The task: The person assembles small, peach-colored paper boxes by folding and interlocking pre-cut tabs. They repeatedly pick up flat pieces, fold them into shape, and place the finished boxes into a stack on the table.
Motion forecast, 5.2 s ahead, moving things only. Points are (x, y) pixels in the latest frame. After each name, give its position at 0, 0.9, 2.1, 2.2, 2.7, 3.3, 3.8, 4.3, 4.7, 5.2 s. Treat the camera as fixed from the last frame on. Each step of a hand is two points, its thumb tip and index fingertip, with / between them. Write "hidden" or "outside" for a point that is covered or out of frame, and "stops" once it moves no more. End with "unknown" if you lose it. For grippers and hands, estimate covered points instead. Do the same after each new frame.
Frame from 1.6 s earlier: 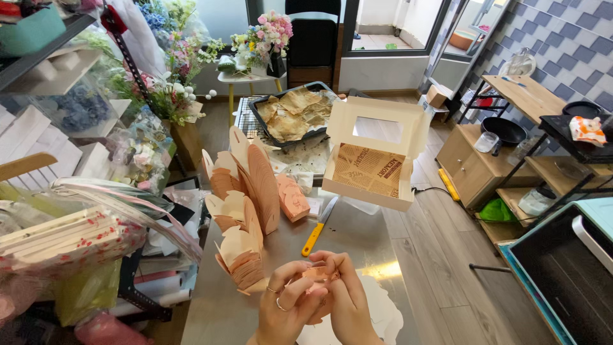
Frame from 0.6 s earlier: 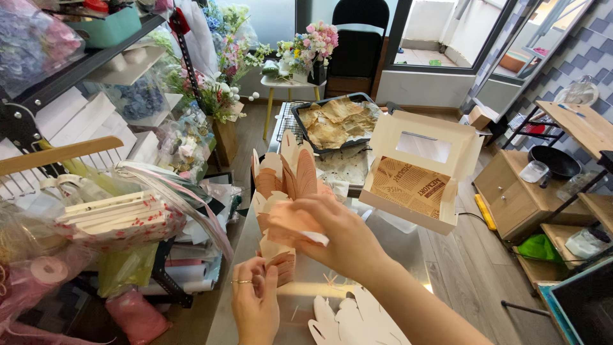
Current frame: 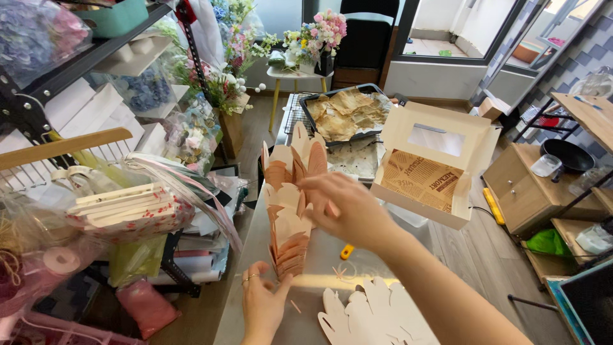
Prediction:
peach paper box: hidden (384, 312) (377, 314) (383, 310) (383, 292) (397, 319) (417, 323) (357, 283) stops
left hand: (290, 279)/(267, 270) (366, 301)/(349, 266) (362, 289)/(339, 264) (363, 299)/(350, 274) (371, 283)/(372, 283) (380, 309)/(387, 301) (375, 310)/(401, 290) (367, 304)/(373, 298) (359, 304)/(362, 300) (353, 303)/(355, 303)
right hand: (317, 218)/(312, 190) (412, 299)/(414, 273) (403, 297)/(400, 281) (409, 288)/(405, 273) (406, 298)/(424, 262) (404, 307)/(406, 292) (408, 286)/(400, 284) (398, 291)/(407, 272) (394, 303)/(403, 281) (390, 311)/(403, 299)

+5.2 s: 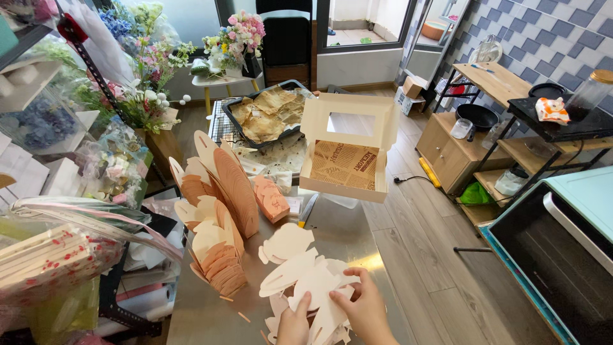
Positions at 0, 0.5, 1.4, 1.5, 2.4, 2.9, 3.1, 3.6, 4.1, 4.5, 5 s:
peach paper box: (308, 278) (306, 280) (301, 281) (305, 274) (312, 268) (306, 280) (311, 281) (310, 287) (304, 273) (326, 273) (314, 287)
left hand: (307, 295)/(312, 294) (314, 298)/(301, 292) (314, 293)/(319, 285) (311, 287)/(318, 282) (325, 286)/(323, 278) (290, 266)/(298, 265) (300, 275)/(304, 272) (308, 275)/(313, 270) (260, 267)/(276, 264) (310, 298)/(308, 248) (319, 293)/(303, 277)
right hand: (335, 294)/(346, 279) (342, 281)/(337, 278) (341, 276)/(341, 259) (338, 278)/(337, 263) (332, 255)/(337, 238) (316, 271)/(322, 268) (324, 262)/(330, 254) (321, 263)/(314, 240) (338, 273)/(351, 247) (345, 269)/(340, 258) (341, 272)/(335, 265)

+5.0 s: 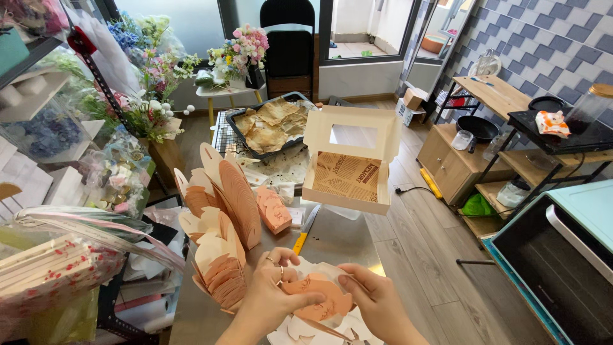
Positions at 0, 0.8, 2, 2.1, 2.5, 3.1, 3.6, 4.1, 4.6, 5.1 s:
peach paper box: (317, 296) (318, 293) (306, 311) (312, 318) (312, 329) (318, 313) (313, 306) (311, 313) (300, 324) (299, 297)
left hand: (322, 302)/(306, 285) (303, 268)/(314, 267) (311, 286)/(306, 287) (318, 300)/(314, 301) (319, 290)/(306, 300) (316, 292)/(316, 290) (326, 303)/(308, 279) (318, 299)/(306, 282) (310, 313)/(297, 299) (304, 316)/(289, 264)
right hand: (344, 280)/(338, 274) (354, 289)/(347, 275) (343, 299)/(329, 271) (327, 309)/(322, 273) (319, 319)/(343, 309) (326, 290)/(336, 284) (326, 282)/(312, 272) (321, 292)/(310, 280) (312, 314)/(323, 305) (314, 302)/(318, 274)

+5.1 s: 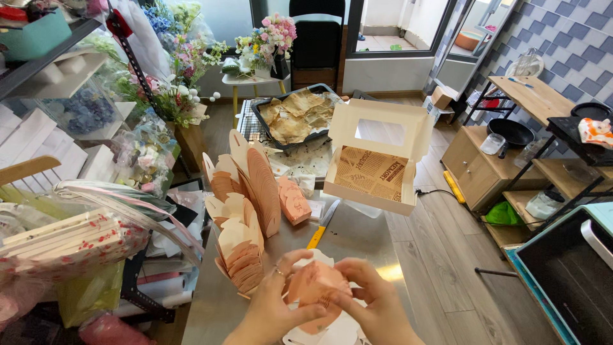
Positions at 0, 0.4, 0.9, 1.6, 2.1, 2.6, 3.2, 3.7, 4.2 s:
peach paper box: (317, 292) (307, 288) (253, 306) (250, 308) stops
peach paper box: hidden hidden (322, 292) (327, 290) (344, 288) (338, 301) (323, 283) (326, 255) (311, 250)
left hand: (321, 311)/(308, 258) (312, 302)/(292, 259) (261, 328)/(258, 291) (287, 296)/(272, 274) (339, 274)/(332, 279) (328, 277)/(333, 276) (304, 257)/(313, 258) (329, 281)/(337, 277) (309, 260)/(323, 259)
right hand: (332, 298)/(337, 271) (329, 293)/(321, 276) (338, 315)/(345, 281) (341, 267)/(343, 255) (356, 270)/(365, 267) (348, 273)/(350, 251) (349, 289)/(352, 269) (342, 280)/(346, 276) (348, 281)/(353, 275)

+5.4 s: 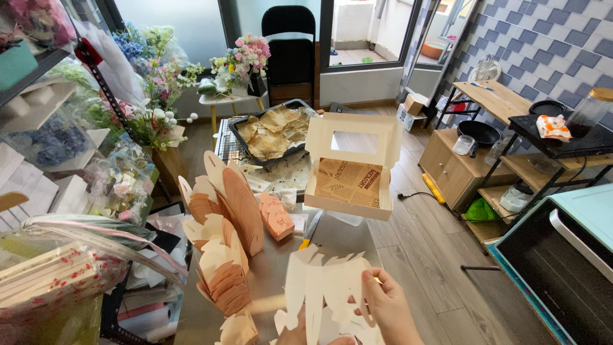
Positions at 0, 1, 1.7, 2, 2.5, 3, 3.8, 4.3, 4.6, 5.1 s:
peach paper box: (326, 287) (332, 292) (330, 294) (328, 296) (328, 292) (318, 325) (311, 312) (316, 314) (324, 315) (324, 305)
left hand: (332, 299)/(328, 279) (316, 274)/(324, 266) (316, 275)/(322, 262) (316, 279)/(319, 266) (309, 277)/(311, 270) (313, 304)/(318, 286) (305, 288)/(310, 288) (308, 291)/(312, 294) (317, 293)/(311, 288) (344, 325)/(319, 302)
right hand: (367, 273)/(359, 278) (365, 282)/(360, 266) (362, 291)/(355, 275) (359, 286)/(355, 276) (352, 294)/(349, 271) (334, 308)/(336, 294) (343, 296)/(337, 283) (337, 290)/(335, 285) (330, 300)/(327, 291) (335, 301)/(326, 281)

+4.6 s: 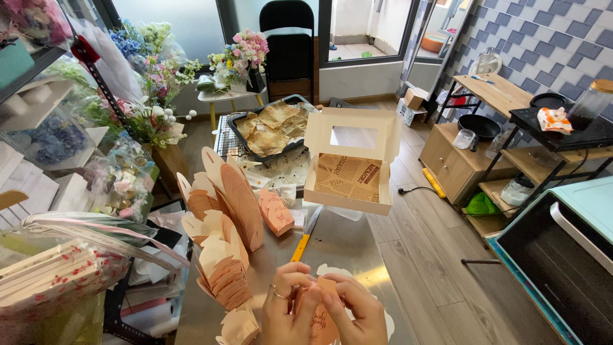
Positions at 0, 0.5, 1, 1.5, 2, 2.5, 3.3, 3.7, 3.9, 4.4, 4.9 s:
peach paper box: (323, 311) (322, 301) (314, 304) (269, 289) (229, 340) (235, 322) stops
flat die-cut paper box blank: hidden hidden hidden hidden hidden (325, 307) (341, 311) (348, 303) (336, 301) (305, 271) (294, 282)
left hand: (316, 290)/(310, 286) (342, 321)/(318, 299) (332, 317)/(310, 301) (213, 314)/(209, 300) (255, 343)/(222, 315) (251, 344)/(214, 312) (320, 293)/(330, 290) (328, 289)/(336, 278) (324, 296)/(319, 264) (312, 286)/(299, 284) (306, 294)/(312, 281)
right hand: (329, 297)/(326, 288) (334, 298)/(325, 278) (325, 303)/(318, 285) (271, 312)/(274, 255) (234, 339)/(222, 328) (332, 301)/(348, 263) (355, 293)/(348, 281) (352, 299)/(345, 297) (346, 281)/(341, 286) (333, 289)/(335, 298) (334, 282)/(334, 279)

